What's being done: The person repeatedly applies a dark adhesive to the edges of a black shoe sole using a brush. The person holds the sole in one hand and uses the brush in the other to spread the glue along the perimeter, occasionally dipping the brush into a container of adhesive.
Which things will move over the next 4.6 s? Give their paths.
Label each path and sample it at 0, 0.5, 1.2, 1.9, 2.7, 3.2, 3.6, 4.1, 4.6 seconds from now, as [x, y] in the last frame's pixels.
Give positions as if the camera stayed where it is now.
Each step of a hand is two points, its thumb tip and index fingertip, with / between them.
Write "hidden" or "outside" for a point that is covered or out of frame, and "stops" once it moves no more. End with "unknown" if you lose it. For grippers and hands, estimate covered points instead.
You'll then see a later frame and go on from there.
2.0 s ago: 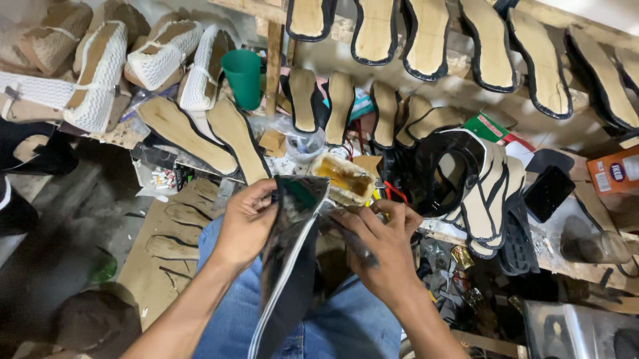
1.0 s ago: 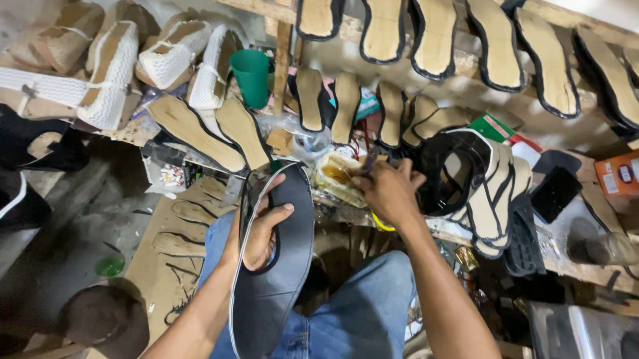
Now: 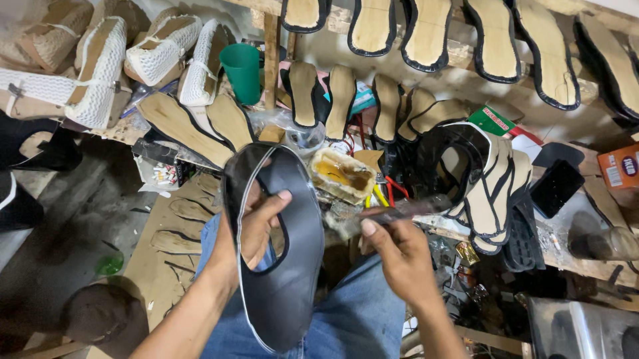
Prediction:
glue brush with dark handle: [391, 214] [391, 215] [399, 214] [384, 211] [382, 193] [380, 214] [386, 183] [380, 206] [361, 160]
black shoe upper with white edge: [278, 249] [285, 259] [270, 251] [243, 222] [258, 227] [215, 215] [221, 245] [212, 250] [261, 247]
left hand: [286, 195]/[272, 169] [305, 220]/[292, 229] [303, 228]/[301, 215] [259, 192]/[256, 199] [292, 235]/[300, 242] [268, 206]/[280, 218] [276, 207]/[282, 233] [262, 199]/[279, 216] [276, 210]/[264, 221]
right hand: [363, 224]/[356, 211] [358, 212]/[360, 191] [375, 221]/[369, 209] [360, 221]/[355, 215] [364, 203]/[358, 200] [362, 226]/[357, 215] [361, 192]/[358, 191] [352, 217]/[346, 209] [350, 166]/[357, 163]

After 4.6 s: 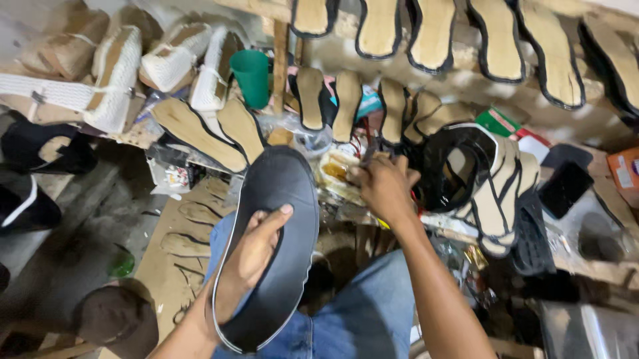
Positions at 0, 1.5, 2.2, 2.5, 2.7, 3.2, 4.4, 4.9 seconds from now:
glue brush with dark handle: [367, 163] [378, 213] [385, 222] [362, 268] [368, 255] [366, 252] [488, 238] [408, 242]
black shoe upper with white edge: [270, 249] [306, 207] [304, 211] [290, 196] [299, 209] [281, 196] outside hidden
left hand: [284, 213]/[272, 224] [311, 216]/[303, 192] [305, 207]/[300, 186] [295, 213]/[295, 181] [294, 202]/[293, 171] [287, 204]/[282, 182] [303, 87]/[310, 44] unknown
right hand: [357, 169]/[363, 166] [354, 218]/[368, 187] [366, 225]/[366, 209] [347, 271]/[344, 257] [351, 264]/[351, 257] [352, 253]/[348, 239] [442, 247]/[502, 211] [383, 253]/[422, 222]

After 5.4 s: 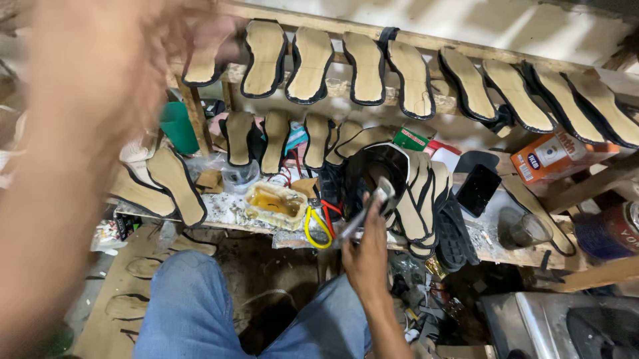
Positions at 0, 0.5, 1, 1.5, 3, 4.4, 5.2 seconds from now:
glue brush with dark handle: [361, 214] [387, 224] [413, 219] [366, 242] [315, 267] [322, 265] [322, 244]
black shoe upper with white edge: [376, 179] [376, 179] [372, 180] [266, 313] [246, 271] [219, 289] [221, 293]
right hand: [346, 236]/[381, 196] [368, 229]/[410, 198] [394, 225]/[435, 208] [355, 245]/[357, 230] [307, 265]/[295, 241] [295, 258]/[295, 244] [293, 263]/[313, 229]

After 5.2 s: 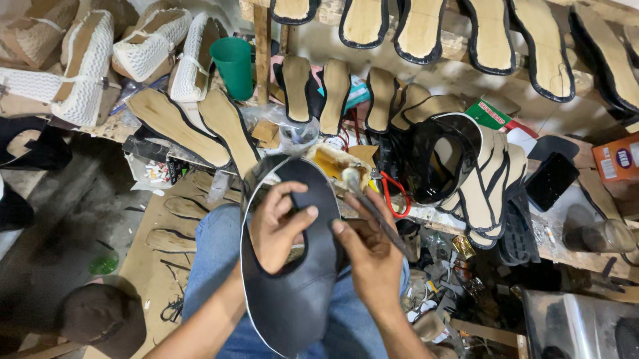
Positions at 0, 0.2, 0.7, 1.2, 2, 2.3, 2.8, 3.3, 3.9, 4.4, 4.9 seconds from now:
glue brush with dark handle: [375, 211] [387, 213] [379, 208] [364, 198] [380, 184] [375, 195] [369, 208] [345, 166] [376, 188] [378, 208] [376, 171]
black shoe upper with white edge: [292, 257] [288, 257] [281, 252] [286, 228] [277, 232] [266, 228] [257, 222] [213, 233] [224, 234] [203, 249] [253, 245]
left hand: [311, 208]/[305, 187] [306, 220]/[299, 192] [291, 215]/[282, 194] [298, 228]/[293, 216] [296, 224]/[305, 205] [290, 220]/[298, 198] [282, 208]/[284, 192] [269, 213]/[266, 221] [276, 239]/[275, 242] [266, 211]/[281, 217] [275, 207]/[258, 225]
right hand: [343, 226]/[366, 194] [364, 211]/[361, 195] [356, 214]/[353, 212] [348, 199]/[353, 181] [354, 196]/[351, 189] [352, 209]/[346, 198] [349, 218]/[343, 207] [344, 170]/[350, 166] [355, 202]/[352, 191] [352, 222]/[343, 216] [354, 186]/[356, 180]

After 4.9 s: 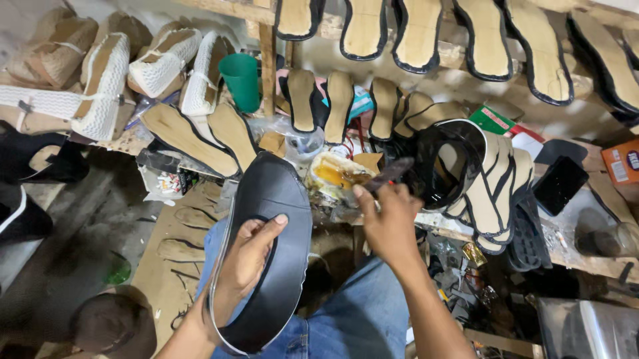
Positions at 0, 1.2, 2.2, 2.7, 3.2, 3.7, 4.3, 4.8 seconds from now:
glue brush with dark handle: [381, 179] [375, 153] [348, 287] [379, 215] [354, 254] [367, 234] outside outside
black shoe upper with white edge: [262, 254] [229, 247] [273, 208] [270, 226] [267, 215] [262, 188] outside hidden
left hand: [282, 216]/[266, 234] [280, 239]/[274, 235] [273, 189]/[274, 179] [295, 208]/[280, 219] [291, 200]/[285, 206] [271, 177]/[259, 159] [432, 171]/[451, 83] [304, 237]/[319, 218]
right hand: [360, 194]/[362, 188] [356, 171]/[363, 172] [336, 293]/[329, 274] [353, 225]/[350, 218] [339, 261]/[333, 244] [307, 267]/[391, 192] [586, 114]/outside unknown

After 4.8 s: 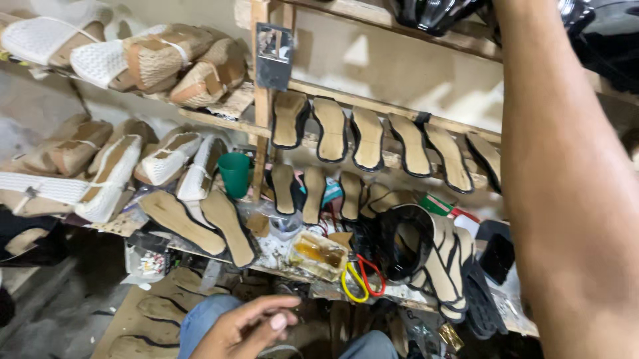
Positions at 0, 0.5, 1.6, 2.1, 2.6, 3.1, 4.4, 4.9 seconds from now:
glue brush with dark handle: [535, 155] [522, 118] [403, 320] [327, 257] [381, 280] [367, 344] [325, 251] [356, 285]
black shoe upper with white edge: [403, 241] [403, 241] [325, 328] outside [271, 315] [314, 333] [249, 353] [282, 339]
left hand: [281, 320]/[294, 301] [304, 317]/[312, 303] [280, 353]/[295, 331] outside/[231, 342] [279, 316]/[273, 283] [278, 314]/[281, 284] [258, 305]/[246, 271] [285, 309]/[279, 290]
right hand: outside [469, 134]/[496, 106] [388, 313]/[403, 291] [323, 265]/[328, 263] [360, 288]/[363, 293] [343, 324]/[337, 301] [322, 262]/[330, 261] [343, 290]/[339, 286]

